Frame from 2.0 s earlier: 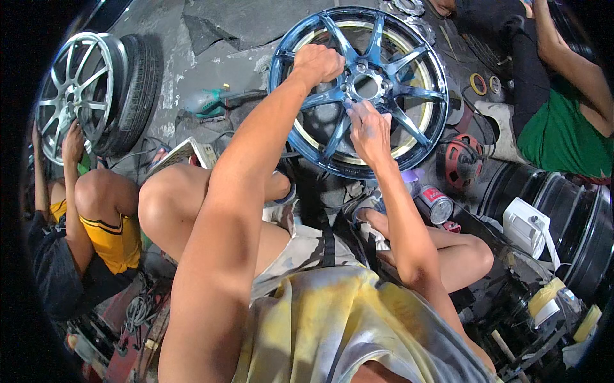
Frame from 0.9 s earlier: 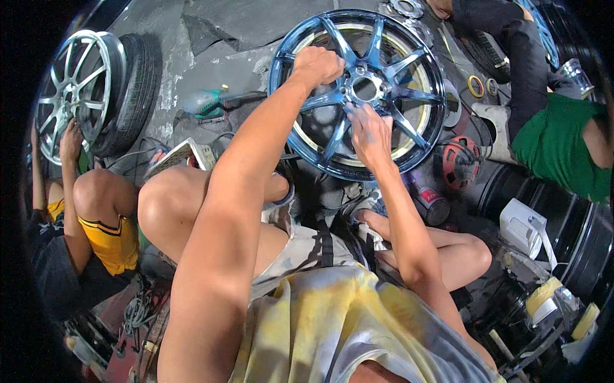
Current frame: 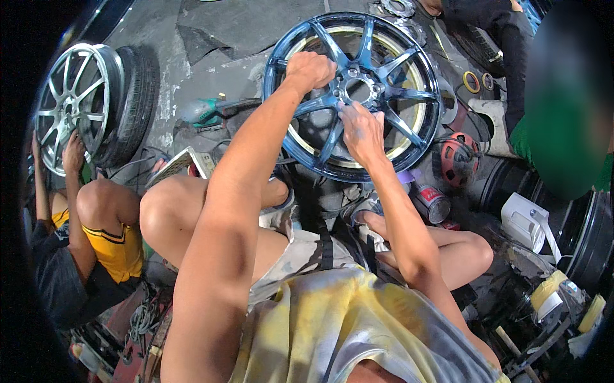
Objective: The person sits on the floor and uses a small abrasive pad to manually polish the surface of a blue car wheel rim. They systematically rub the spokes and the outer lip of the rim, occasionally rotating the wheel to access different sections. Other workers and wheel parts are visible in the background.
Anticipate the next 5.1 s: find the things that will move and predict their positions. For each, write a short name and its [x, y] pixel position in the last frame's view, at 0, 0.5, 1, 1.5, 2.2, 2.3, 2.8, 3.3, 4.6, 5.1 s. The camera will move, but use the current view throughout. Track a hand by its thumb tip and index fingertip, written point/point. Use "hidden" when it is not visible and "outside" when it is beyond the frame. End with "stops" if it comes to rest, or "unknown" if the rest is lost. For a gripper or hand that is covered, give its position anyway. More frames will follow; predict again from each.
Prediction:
small blue-purple abrasive pad: [342, 107] [343, 114] [347, 126] [342, 116] [361, 118] [347, 126] [393, 140] [395, 134] [331, 107] [338, 119]
left hand: [333, 66]/[317, 74] [333, 68]/[317, 76] [333, 68]/[318, 75] [334, 69]/[317, 76] [333, 66]/[316, 75] [332, 71]/[321, 75] [329, 66]/[314, 74] [466, 346]/[485, 323] [336, 123]/[342, 112] [337, 133]/[346, 117]
right hand: [348, 124]/[343, 111] [349, 125]/[343, 114] [349, 137]/[348, 128] [347, 130]/[345, 117] [358, 129]/[358, 117] [349, 138]/[348, 126] [393, 145]/[391, 148] [394, 133]/[398, 135] [405, 104]/[404, 109] [404, 104]/[404, 116]

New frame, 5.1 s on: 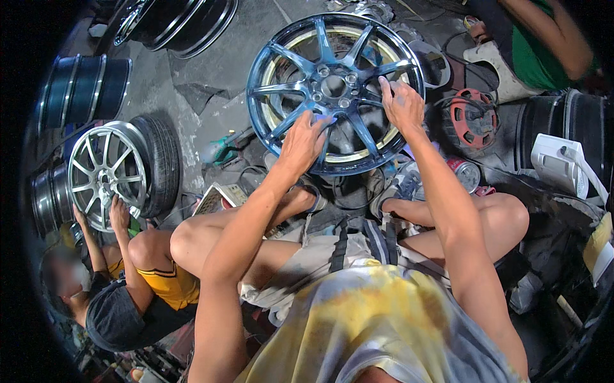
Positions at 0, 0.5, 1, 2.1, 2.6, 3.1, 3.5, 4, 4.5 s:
small blue-purple abrasive pad: [323, 119] [326, 120] [329, 112] [330, 114] [324, 119] [324, 110] [323, 112] [327, 123] [341, 104]
left hand: [327, 131]/[329, 114] [328, 131]/[329, 123] [331, 122]/[330, 114] [329, 125]/[332, 115] [329, 126]/[329, 118] [326, 120]/[327, 112] [323, 122]/[323, 115] [328, 129]/[327, 123] [341, 115]/[341, 107]

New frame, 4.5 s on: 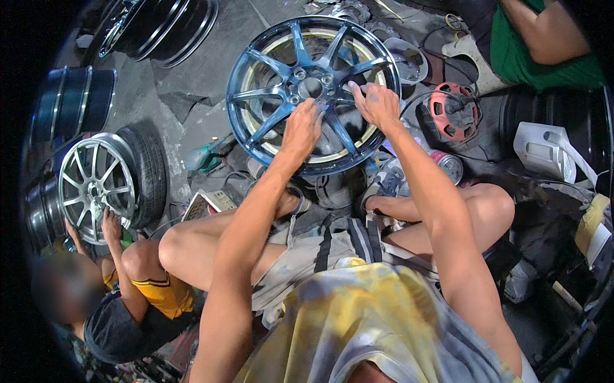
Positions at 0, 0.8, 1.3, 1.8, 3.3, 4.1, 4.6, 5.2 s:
small blue-purple abrasive pad: [321, 104] hidden hidden hidden hidden hidden [342, 151] [387, 112]
left hand: [321, 115]/[321, 108] [312, 148]/[308, 144] [292, 180]/[288, 175] [302, 166]/[307, 159] [320, 176]/[325, 169] [315, 175]/[317, 170] [332, 160]/[331, 158] [378, 120]/[354, 94]
right hand: [351, 85]/[367, 97] [348, 88]/[364, 94] [330, 107]/[358, 97] [375, 88]/[374, 86] [351, 106]/[343, 90] [348, 96]/[346, 85] [338, 167]/[336, 158] [378, 117]/[382, 119]

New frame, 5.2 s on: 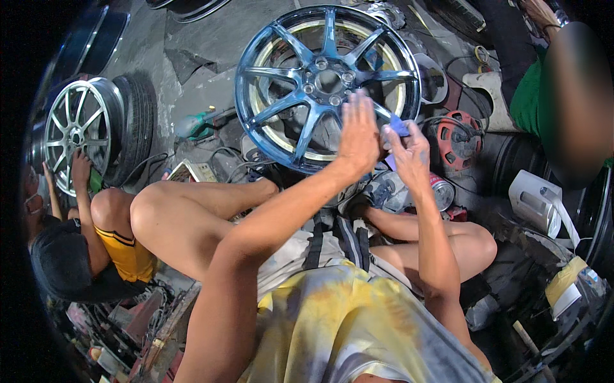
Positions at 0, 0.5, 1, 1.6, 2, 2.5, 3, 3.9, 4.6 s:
blue car wheel rim: [328, 85] [328, 85] [328, 85] [328, 85] [328, 85] [328, 85] [326, 87] [334, 96] [332, 100]
small blue-purple abrasive pad: [398, 126] [410, 113] [398, 109] [390, 114] [401, 110] [402, 111] [405, 74] [342, 136] [313, 119]
left hand: [385, 130]/[367, 98] [363, 125]/[349, 99] [339, 150]/[337, 122] [355, 120]/[350, 97] [346, 122]/[345, 101] [355, 115]/[355, 96] [312, 121]/[298, 121] [303, 61]/[282, 69] [303, 63]/[279, 69]
right hand: [388, 130]/[391, 132] [400, 115]/[405, 122] [390, 111]/[397, 117] [386, 116]/[393, 109] [394, 110]/[401, 111] [395, 109]/[402, 112] [396, 72]/[407, 74] [338, 139]/[344, 129] [319, 130]/[315, 117]

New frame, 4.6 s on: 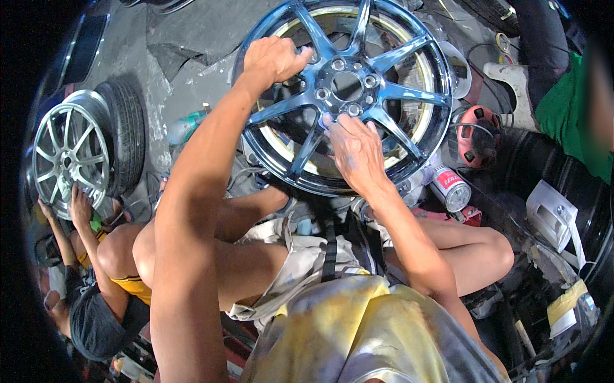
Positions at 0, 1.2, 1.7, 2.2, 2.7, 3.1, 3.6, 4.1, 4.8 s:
small blue-purple abrasive pad: [327, 121] [328, 122] [325, 106] [320, 108] [330, 122] [324, 105] [329, 117] [334, 124] [326, 129]
right hand: [335, 134]/[330, 119] [334, 138]/[331, 128] [331, 123]/[327, 110] [328, 122]/[323, 109] [335, 134]/[330, 122] [333, 121]/[329, 109] [334, 128]/[330, 116] [344, 135]/[335, 120] [336, 139]/[331, 126]

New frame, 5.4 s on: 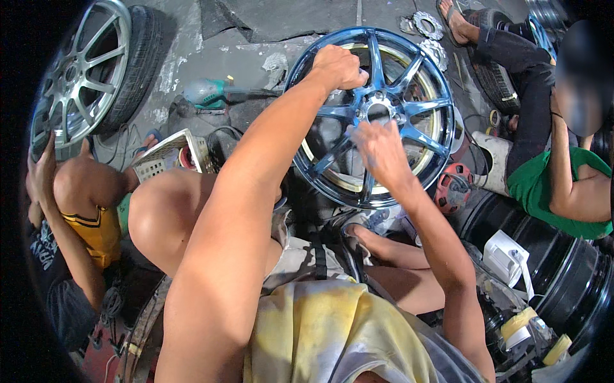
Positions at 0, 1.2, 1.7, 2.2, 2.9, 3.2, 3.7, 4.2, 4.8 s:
small blue-purple abrasive pad: [354, 127] [354, 125] [356, 143] [357, 130] [439, 179] [445, 184] [417, 179] [370, 126] [365, 116]
left hand: [365, 75]/[343, 71] [364, 74]/[339, 69] [363, 74]/[337, 70] [363, 76]/[338, 70] [353, 93]/[355, 71] [344, 141]/[357, 109] [347, 158]/[357, 128] [338, 94]/[313, 98] [343, 95]/[313, 104]
right hand: [363, 145]/[354, 131] [357, 139]/[355, 124] [357, 152]/[356, 137] [360, 146]/[359, 131] [439, 184]/[435, 180] [447, 187]/[440, 182] [415, 177]/[412, 172] [359, 127]/[368, 130] [355, 119]/[362, 131]

